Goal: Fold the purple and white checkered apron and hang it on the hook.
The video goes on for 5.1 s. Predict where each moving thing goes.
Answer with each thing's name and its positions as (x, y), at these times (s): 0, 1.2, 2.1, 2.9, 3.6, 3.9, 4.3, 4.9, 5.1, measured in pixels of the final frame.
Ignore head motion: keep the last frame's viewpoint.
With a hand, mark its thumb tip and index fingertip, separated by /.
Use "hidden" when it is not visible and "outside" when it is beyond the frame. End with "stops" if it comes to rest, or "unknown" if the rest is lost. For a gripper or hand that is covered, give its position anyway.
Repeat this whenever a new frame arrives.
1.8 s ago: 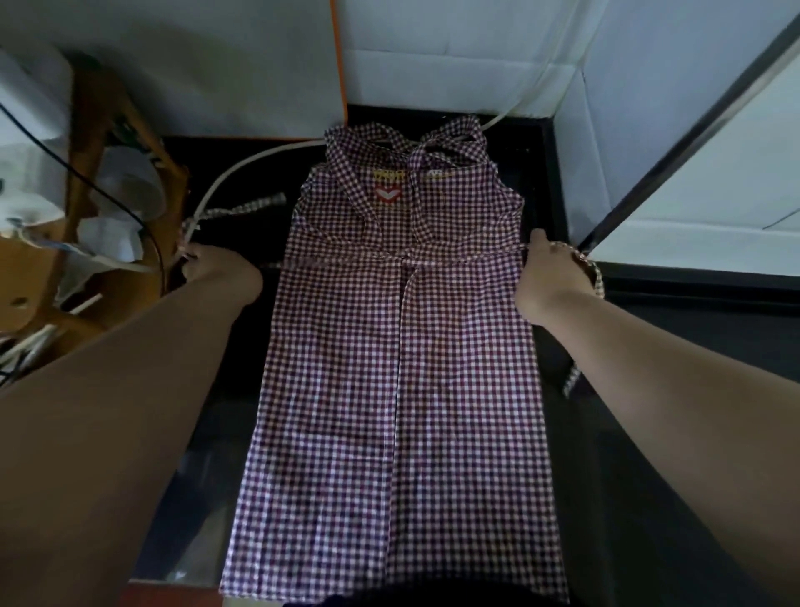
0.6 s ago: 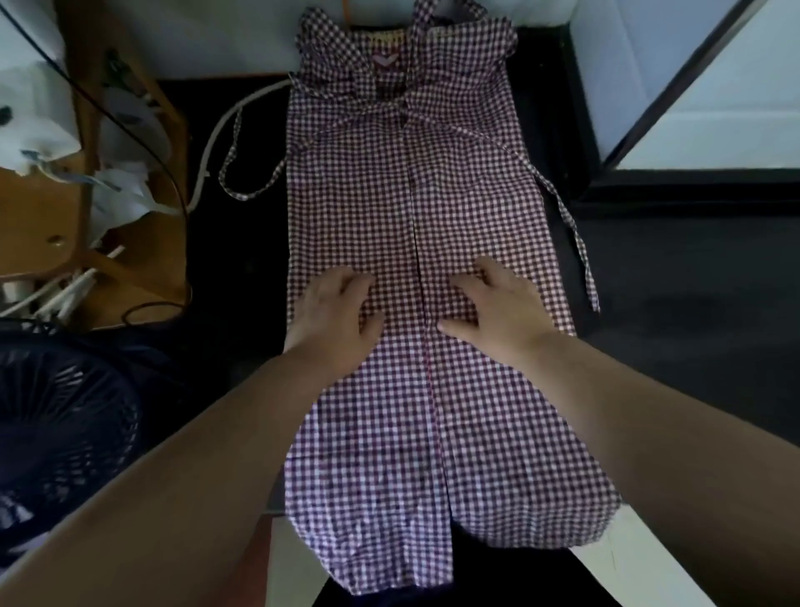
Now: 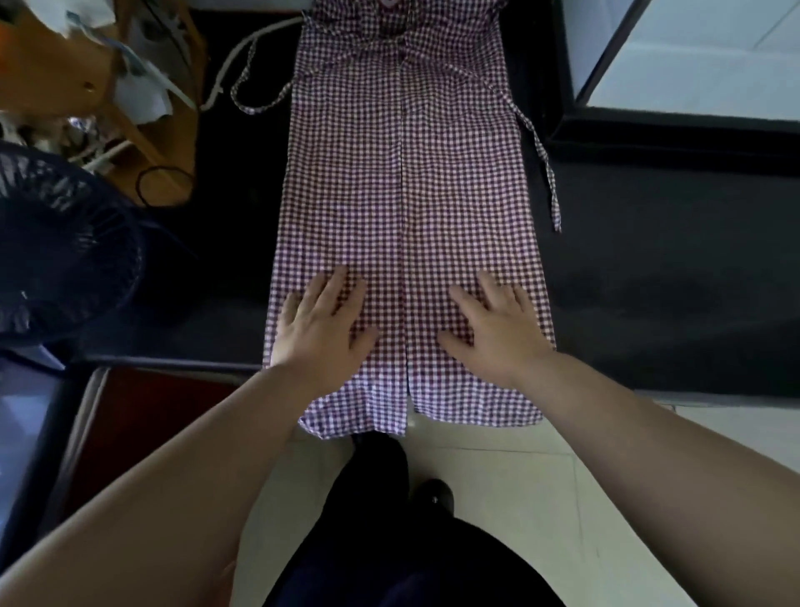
purple and white checkered apron: (405, 207) (405, 218) (405, 236) (408, 211) (403, 183) stops
left hand: (373, 319)/(358, 271) (352, 446)/(369, 358) (404, 438)/(378, 364) (368, 404)/(372, 370) (355, 324)/(351, 314) (369, 325)/(374, 331) (401, 315)/(378, 312) (320, 331)/(305, 303) (279, 314)/(285, 328)
right hand: (439, 328)/(451, 281) (445, 404)/(430, 339) (506, 408)/(478, 367) (470, 419)/(445, 391) (437, 339)/(453, 313) (444, 338)/(437, 310) (432, 309)/(449, 327) (394, 340)/(411, 334) (387, 342)/(408, 325)

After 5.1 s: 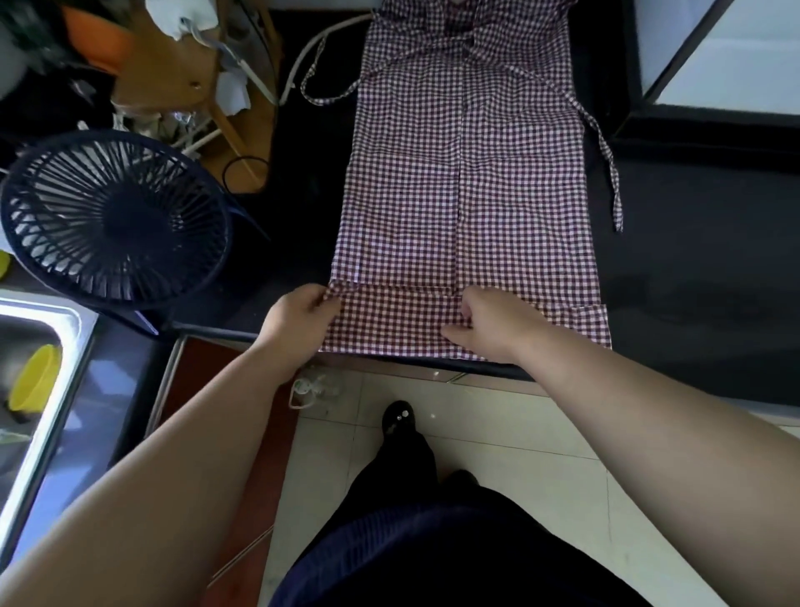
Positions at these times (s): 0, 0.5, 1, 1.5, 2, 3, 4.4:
purple and white checkered apron: (465, 175) (461, 179) (472, 154) (458, 143) (458, 140) (459, 142) (471, 140)
left hand: (340, 294)/(345, 307) (432, 356)/(432, 305) (393, 318)/(414, 292) (346, 267)/(350, 265) (338, 266)/(341, 232) (335, 243)/(322, 261) (362, 259)/(381, 247)
right hand: (438, 326)/(458, 312) (455, 345)/(464, 301) (508, 310)/(521, 324) (563, 290)/(566, 302) (533, 292)/(545, 277) (574, 264)/(584, 260) (549, 257)/(566, 277)

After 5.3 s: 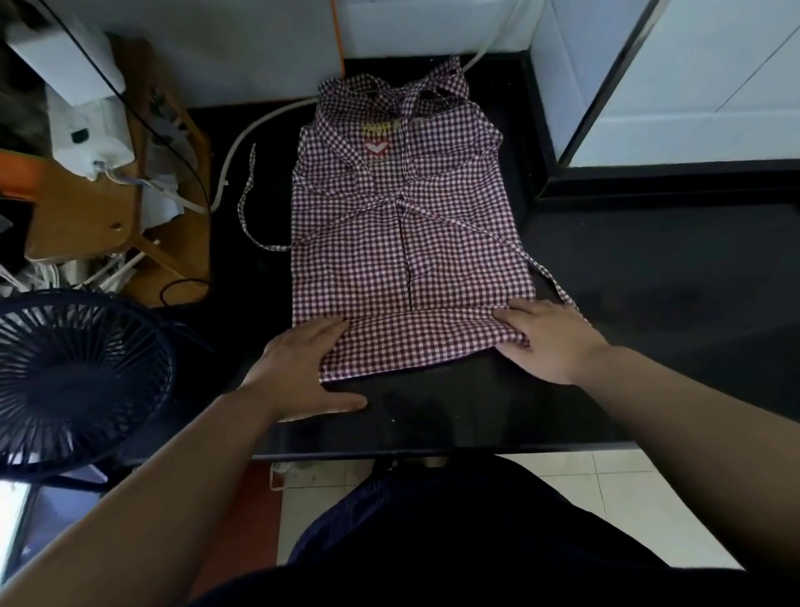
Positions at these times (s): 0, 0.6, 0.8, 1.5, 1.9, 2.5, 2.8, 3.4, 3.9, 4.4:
purple and white checkered apron: (404, 232) (401, 243) (399, 258) (409, 278) (412, 281) (409, 275) (409, 274) (411, 282) (404, 268) (403, 276)
left hand: (362, 400)/(345, 318) (314, 320)/(305, 331) (316, 329)/(287, 341) (359, 345)/(349, 316) (330, 295)/(306, 280) (325, 298)/(325, 288) (382, 358)/(367, 374) (395, 446)/(393, 355) (355, 322)/(332, 313) (355, 340)/(358, 308)
right hand: (492, 337)/(490, 308) (508, 326)/(511, 326) (514, 330)/(522, 334) (474, 323)/(471, 309) (499, 247)/(503, 249) (447, 330)/(469, 328) (462, 352)/(462, 351) (463, 396)/(457, 344) (487, 325)/(461, 298) (463, 314)/(449, 289)

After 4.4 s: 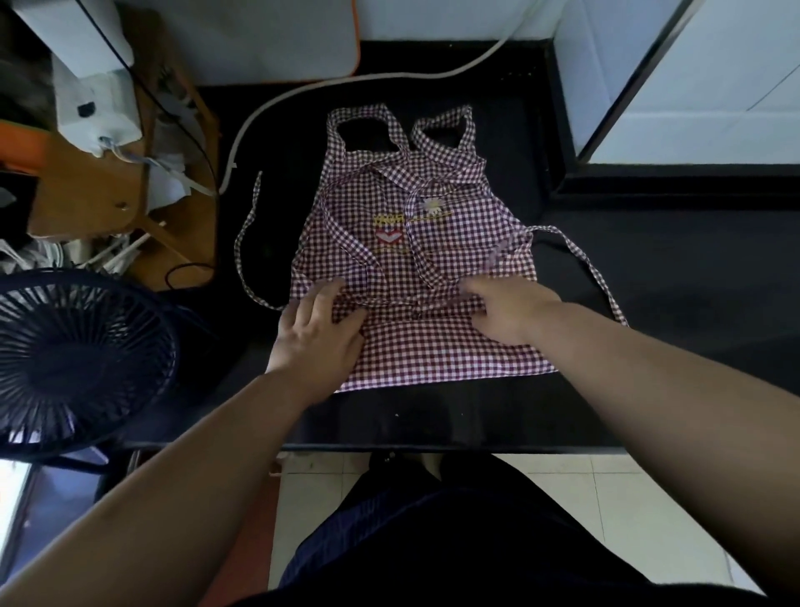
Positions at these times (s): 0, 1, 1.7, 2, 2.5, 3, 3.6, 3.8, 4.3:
purple and white checkered apron: (412, 269) (415, 262) (425, 297) (426, 302) (430, 279) (423, 270) (422, 273) (420, 272) (430, 282)
left hand: (362, 333)/(365, 300) (362, 344)/(354, 332) (356, 280)/(344, 268) (387, 212)/(371, 231) (396, 172)/(409, 180) (313, 108)/(333, 115) (348, 175)/(330, 147) (362, 222)/(354, 195) (425, 378)/(427, 310)
right hand: (472, 311)/(458, 285) (479, 322)/(490, 318) (479, 253)/(502, 284) (476, 221)/(476, 228) (461, 113)/(457, 137) (448, 72)/(444, 90) (460, 164)/(458, 175) (461, 215)/(459, 215) (475, 389)/(477, 308)

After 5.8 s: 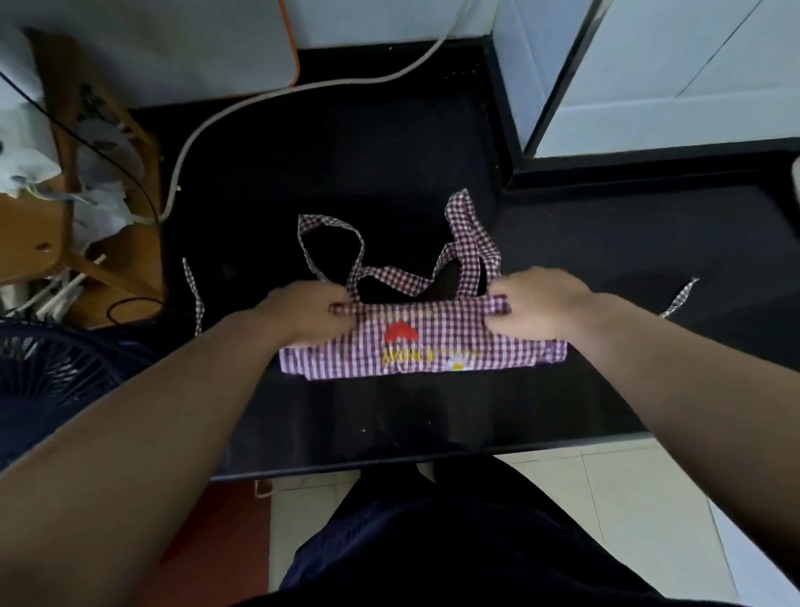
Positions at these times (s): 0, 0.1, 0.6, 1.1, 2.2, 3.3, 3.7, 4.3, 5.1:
purple and white checkered apron: (422, 332) (421, 321) (416, 342) (392, 340) (414, 323) (402, 315) stops
left hand: (352, 317)/(348, 310) (349, 294)/(344, 279) (395, 357)/(374, 305) (311, 344)/(241, 377) (399, 367)/(363, 306) (368, 338)/(368, 292) (389, 305)/(397, 310) (397, 303)/(406, 309) (395, 310)/(403, 295)
right hand: (482, 312)/(494, 309) (482, 294)/(485, 280) (445, 344)/(460, 296) (385, 361)/(400, 334) (410, 331)/(413, 298) (437, 335)/(423, 280) (404, 303)/(404, 320) (389, 291)/(414, 325) (396, 288)/(387, 294)

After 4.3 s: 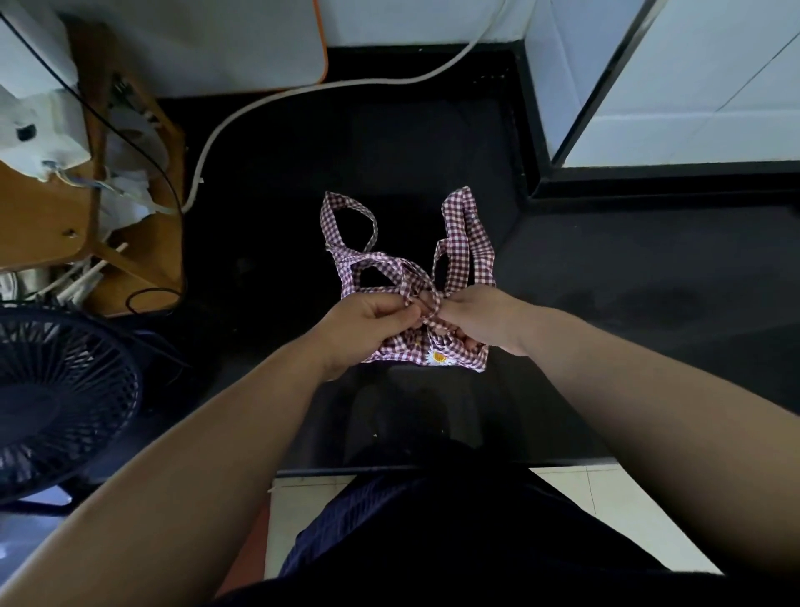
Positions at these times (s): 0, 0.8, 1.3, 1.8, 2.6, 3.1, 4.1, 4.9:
purple and white checkered apron: (421, 318) (421, 316) (422, 319) (421, 320) (427, 318) (432, 319) (433, 300) (418, 321)
left hand: (418, 308)/(426, 315) (415, 315)/(424, 300) (404, 294)/(409, 291) (402, 292)/(407, 292) (363, 285)/(359, 294) (379, 301)/(371, 316) (390, 334)/(393, 285) (404, 315)/(364, 282)
right hand: (410, 296)/(432, 332) (417, 293)/(408, 298) (463, 298)/(470, 306) (427, 324)/(450, 340) (485, 310)/(490, 331) (486, 310)/(487, 324) (463, 339)/(471, 297) (420, 336)/(441, 354)

